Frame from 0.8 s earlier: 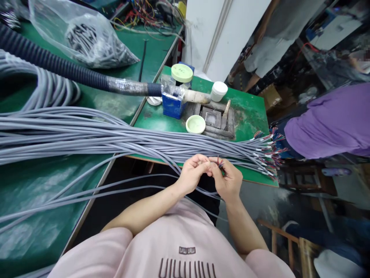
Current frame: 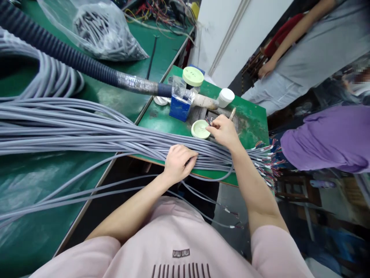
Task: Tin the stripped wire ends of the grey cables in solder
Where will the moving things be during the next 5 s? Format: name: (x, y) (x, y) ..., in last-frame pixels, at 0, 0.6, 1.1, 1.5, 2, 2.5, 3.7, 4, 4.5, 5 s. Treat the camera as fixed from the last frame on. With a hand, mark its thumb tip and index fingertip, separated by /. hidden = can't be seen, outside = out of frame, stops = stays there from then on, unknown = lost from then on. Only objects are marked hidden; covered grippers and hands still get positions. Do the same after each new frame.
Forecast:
grey cable with stripped wire ends: (223, 178) (220, 175) (231, 164) (230, 163) (240, 166) (250, 202) (250, 201) (247, 210) (244, 208) (247, 204)
left hand: (195, 156)/(197, 156) (194, 158)/(198, 158) (194, 159)/(198, 159) (193, 160)/(198, 159) (194, 160)/(198, 159) (195, 159)/(197, 159) (239, 169)/(247, 159) (245, 163)/(246, 154) (248, 154)/(244, 150) (241, 142)/(236, 129)
right hand: (207, 127)/(212, 133) (201, 128)/(204, 131) (222, 122)/(225, 125) (221, 124)/(222, 126) (231, 124)/(237, 129) (289, 176)/(292, 188) (312, 206)/(298, 196) (304, 223)/(289, 213) (301, 217)/(288, 209) (298, 209)/(285, 203)

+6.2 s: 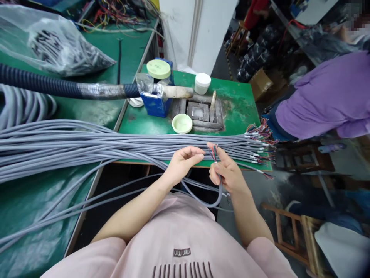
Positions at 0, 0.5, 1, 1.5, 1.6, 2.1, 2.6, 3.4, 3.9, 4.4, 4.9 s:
grey cable with stripped wire ends: (215, 204) (215, 203) (216, 204) (211, 201) (211, 201) (212, 199) (213, 193) (203, 180) (209, 163) (212, 160) (217, 147)
left hand: (206, 156)/(204, 155) (213, 156)/(208, 161) (212, 153)/(210, 157) (209, 159)/(207, 158) (207, 156)/(205, 154) (208, 155)/(205, 155) (206, 153)/(203, 152) (200, 147)/(200, 148) (174, 149)/(177, 146) stops
right hand: (214, 164)/(207, 144) (214, 164)/(208, 145) (216, 167)/(209, 144) (205, 164)/(204, 145) (203, 164)/(203, 145) (205, 161)/(202, 146) (204, 158)/(197, 149) (206, 145)/(204, 148) (184, 122)/(187, 126) (185, 118)/(188, 121) (201, 107)/(204, 109)

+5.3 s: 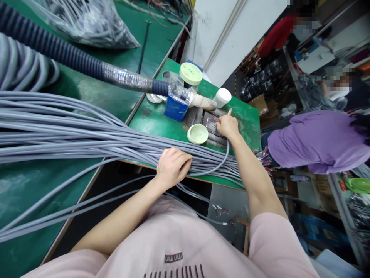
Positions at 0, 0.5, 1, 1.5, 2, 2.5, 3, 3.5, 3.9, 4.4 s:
grey cable with stripped wire ends: (223, 163) (224, 162) (226, 166) (227, 206) (225, 216) (220, 228) (214, 228) (217, 225) (215, 224) (215, 221)
left hand: (190, 160)/(192, 158) (191, 160)/(193, 158) (190, 160)/(192, 158) (222, 169)/(217, 160) (232, 184)/(231, 184) (236, 197)/(234, 196) (230, 208)/(227, 208) (229, 204)/(225, 201) (222, 193)/(221, 194) (217, 175)/(217, 175)
right hand: (218, 122)/(219, 124) (219, 122)/(220, 124) (221, 124)/(222, 129) (222, 160)/(221, 165) (233, 182)/(232, 163) (240, 194)/(234, 179) (271, 177)/(263, 190) (239, 172)/(235, 180) (228, 178)/(225, 180) (214, 192)/(209, 188)

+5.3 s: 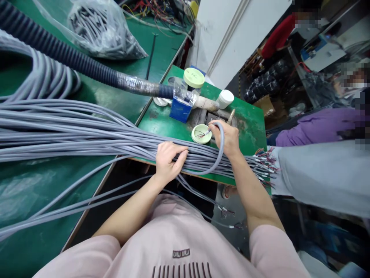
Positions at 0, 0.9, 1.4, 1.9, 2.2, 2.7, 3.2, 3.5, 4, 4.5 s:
grey cable with stripped wire ends: (220, 157) (225, 143) (215, 139) (222, 140) (245, 200) (231, 224) (228, 228) (226, 228) stops
left hand: (186, 152)/(188, 151) (185, 152)/(187, 151) (185, 153)/(187, 151) (186, 153)/(188, 151) (197, 161)/(200, 158) (223, 181)/(224, 177) (221, 181)/(221, 184) (219, 181)/(217, 187) (219, 180)/(216, 186) (220, 180)/(215, 184)
right hand: (211, 125)/(206, 126) (236, 113)/(231, 117) (230, 110)/(226, 114) (234, 112)/(229, 115) (241, 168)/(240, 160) (225, 202)/(226, 198) (222, 205)/(222, 203) (221, 205)/(222, 202) (219, 205)/(219, 203) (218, 206)/(218, 202)

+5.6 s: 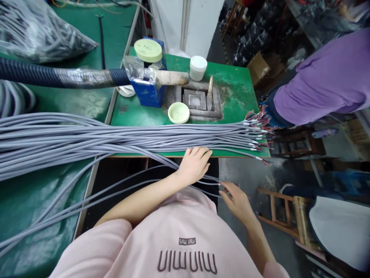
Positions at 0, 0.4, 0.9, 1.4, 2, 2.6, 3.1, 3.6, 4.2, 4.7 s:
grey cable with stripped wire ends: (237, 152) (239, 152) (244, 163) (216, 191) (208, 188) (204, 185) (209, 156) (205, 149) (214, 136) (213, 134)
left hand: (208, 162)/(212, 152) (218, 157)/(221, 148) (228, 169)/(223, 166) (203, 147)/(199, 146) (204, 138)/(195, 141) (205, 148)/(200, 150) (184, 140)/(184, 133) (188, 148)/(192, 146) stops
right hand: (222, 191)/(219, 184) (215, 176)/(213, 171) (250, 158)/(240, 157) (213, 166)/(205, 166) (209, 165)/(202, 166) (204, 145)/(198, 143) (194, 111)/(198, 120) (177, 111)/(182, 115) (196, 94)/(201, 100) (199, 96)/(202, 97)

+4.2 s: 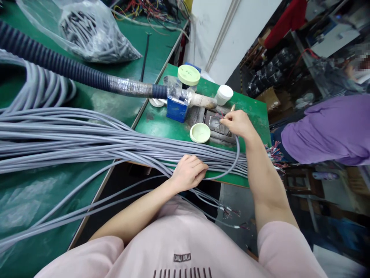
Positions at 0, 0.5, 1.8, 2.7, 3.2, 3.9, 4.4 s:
grey cable with stripped wire ends: (234, 165) (227, 160) (228, 173) (233, 167) (229, 157) (239, 173) (229, 209)
left hand: (204, 170)/(208, 170) (204, 169)/(207, 169) (204, 169)/(207, 170) (204, 170)/(207, 169) (204, 169)/(207, 169) (205, 168)/(208, 168) (221, 165)/(216, 161)
right hand: (221, 121)/(224, 126) (221, 120)/(222, 122) (206, 125)/(209, 131) (218, 121)/(221, 128) (222, 121)/(223, 124) (228, 127)/(233, 137) (221, 164)/(219, 170)

